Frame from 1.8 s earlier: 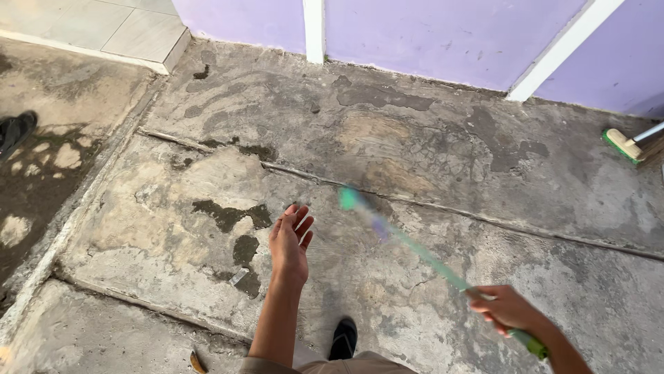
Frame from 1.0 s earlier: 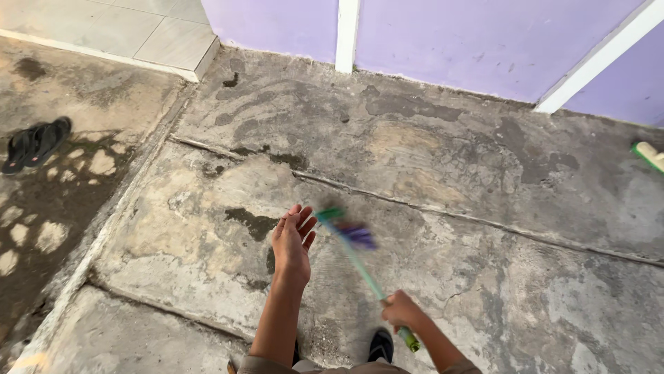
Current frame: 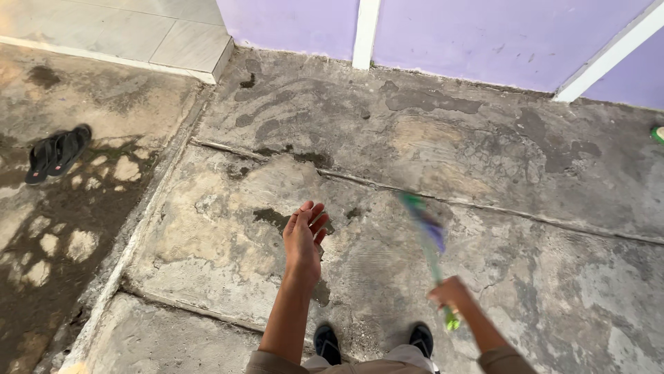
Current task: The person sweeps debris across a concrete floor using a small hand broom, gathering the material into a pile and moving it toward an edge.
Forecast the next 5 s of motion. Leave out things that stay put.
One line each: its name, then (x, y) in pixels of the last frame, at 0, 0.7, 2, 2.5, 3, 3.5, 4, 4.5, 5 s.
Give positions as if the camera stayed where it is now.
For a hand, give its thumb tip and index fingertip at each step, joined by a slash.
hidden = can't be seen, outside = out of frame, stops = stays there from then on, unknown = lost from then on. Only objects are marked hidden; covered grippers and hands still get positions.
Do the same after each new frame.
green-handled broom with green and purple bristles: (431, 255) (413, 295) (444, 317) (453, 335) outside (499, 360) outside outside outside
left hand: (307, 212)/(311, 202) (322, 224)/(328, 215) (354, 297)/(358, 284) (336, 346)/(340, 329) (331, 352)/(336, 334) (295, 371)/(300, 350) outside/(278, 359) outside/(279, 369) outside
right hand: (426, 294)/(434, 294) (459, 342)/(450, 326) outside/(487, 368) outside outside outside outside outside outside

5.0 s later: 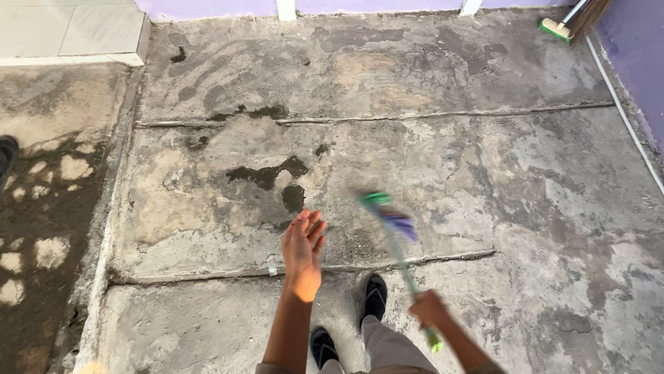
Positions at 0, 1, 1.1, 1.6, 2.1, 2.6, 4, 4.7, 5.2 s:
green-handled broom with green and purple bristles: (399, 260) (471, 268) (451, 280) (360, 302) (514, 294) (406, 313) (489, 342) (534, 321) (429, 347)
left hand: (302, 217)/(309, 212) (302, 240)/(307, 234) (302, 240)/(305, 234) (328, 242)/(331, 237) (367, 255)/(369, 248) (362, 283)/(362, 274) (405, 293)/(406, 285) (384, 310)/(383, 299) (388, 307)/(386, 296)
right hand: (408, 308)/(411, 300) (474, 306)/(479, 307) (450, 313)/(458, 314) (397, 351)/(395, 325) (524, 335)/(525, 325) (428, 358)/(427, 348) outside (549, 362)/(557, 363) outside

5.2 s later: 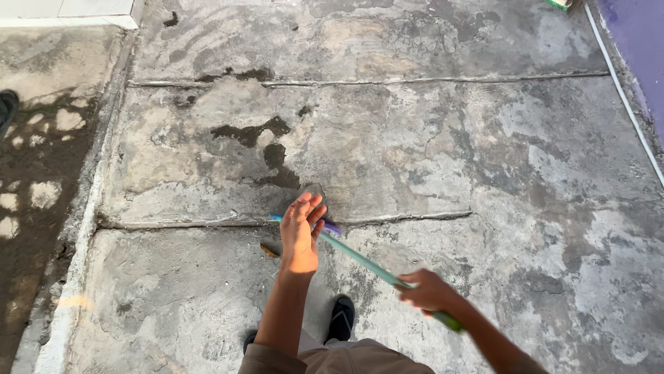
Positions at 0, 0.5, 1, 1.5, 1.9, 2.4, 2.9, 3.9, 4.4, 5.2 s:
green-handled broom with green and purple bristles: (361, 260) (491, 245) (351, 268) (400, 261) (374, 264) (317, 273) (362, 245) (380, 219) (293, 231) (363, 187)
left hand: (305, 201)/(308, 196) (285, 212)/(288, 207) (250, 215)/(257, 211) (224, 224)/(233, 218) (174, 233)/(190, 224) (148, 242)/(167, 233) (135, 247)/(147, 240) (130, 234)/(146, 227) (140, 213)/(151, 202) (145, 193)/(157, 186)
right hand: (402, 300)/(398, 288) (503, 281)/(508, 281) (375, 305)/(378, 298) (434, 312)/(433, 292) (380, 293)/(389, 290) (355, 312)/(353, 296) (367, 277)/(376, 276) (394, 260)/(402, 269) (300, 270)/(306, 263) (370, 217)/(381, 222)

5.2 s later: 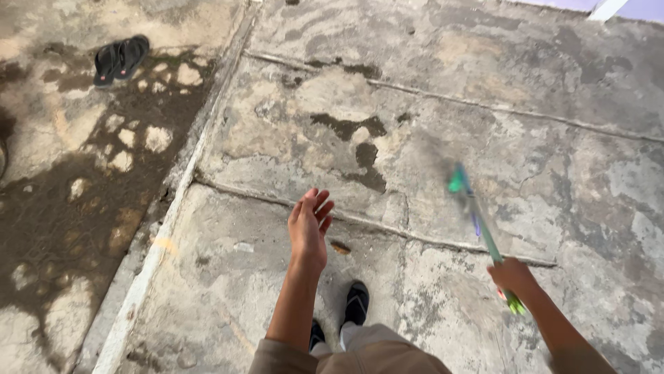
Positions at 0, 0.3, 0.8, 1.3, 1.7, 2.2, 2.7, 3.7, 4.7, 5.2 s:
green-handled broom with green and purple bristles: (486, 234) (426, 230) (371, 234) (477, 217) (363, 229) (452, 215) (445, 212) (430, 173) (338, 173) (408, 178)
left hand: (311, 197)/(316, 189) (305, 193)/(309, 182) (300, 185)/(303, 175) (304, 183)/(306, 173) (316, 179)/(318, 171) (319, 177)/(321, 168) (297, 170)/(300, 163) (264, 108)/(269, 104) (233, 103)/(240, 99) (246, 102)/(254, 99)
right hand: (487, 269)/(496, 277) (429, 265)/(435, 265) (415, 268)/(411, 270) (470, 251)/(481, 250) (389, 263)/(393, 258) (494, 258)/(489, 254) (434, 249)/(442, 249) (438, 212)/(446, 213) (375, 215)/(375, 205) (402, 209)/(409, 212)

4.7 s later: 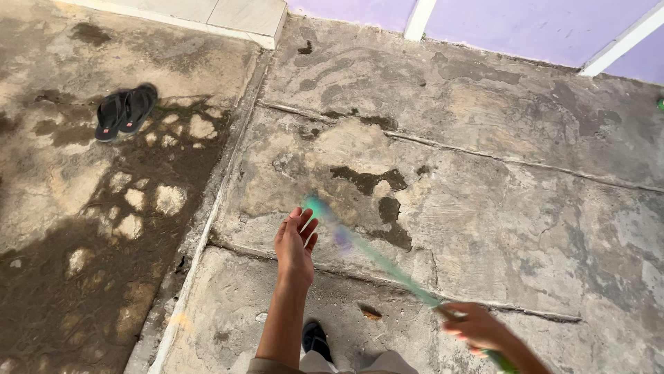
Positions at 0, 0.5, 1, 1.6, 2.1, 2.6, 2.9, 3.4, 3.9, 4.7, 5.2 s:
green-handled broom with green and purple bristles: (394, 271) (461, 266) (351, 285) (473, 256) (341, 292) (436, 239) (403, 254) (340, 262) (478, 214) (381, 197) (424, 137)
left hand: (297, 220)/(300, 210) (313, 221)/(316, 209) (317, 216)/(322, 208) (314, 219)/(315, 207) (309, 220)/(311, 209) (281, 217)/(284, 205) (269, 217)/(273, 206) (276, 207)/(281, 197) (281, 199)/(285, 193) (307, 148)/(309, 145) (299, 138)/(301, 137)
right hand: (447, 329)/(439, 310) (460, 305)/(466, 306) (399, 327)/(393, 314) (471, 290)/(480, 293) (376, 328)/(375, 323) (461, 292)/(460, 286) (404, 294)/(406, 290) (391, 304)/(384, 289) (478, 245)/(483, 251) (440, 224)/(429, 219) (426, 164)/(428, 168)

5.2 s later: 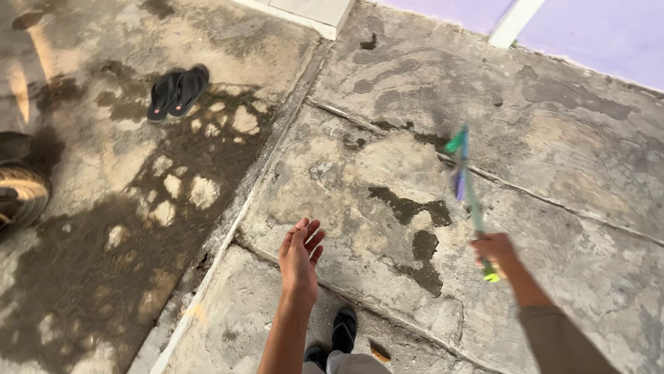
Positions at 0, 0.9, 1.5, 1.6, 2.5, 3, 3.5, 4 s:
green-handled broom with green and purple bristles: (474, 206) (385, 186) (320, 226) (317, 242) (316, 246) (305, 323) (258, 312) (305, 350)
left hand: (302, 229)/(308, 219) (255, 219)/(263, 210) (214, 193)/(225, 185) (215, 193)/(225, 186) (183, 244)/(195, 232) (177, 301)/(186, 282) (156, 339)/(170, 320) (150, 346)/(165, 325)
right hand: (468, 242)/(470, 245) (422, 229)/(420, 219) (348, 264)/(346, 256) (358, 287)/(353, 269) (333, 294)/(332, 282) outside/(352, 363) (272, 364)/(270, 364) outside

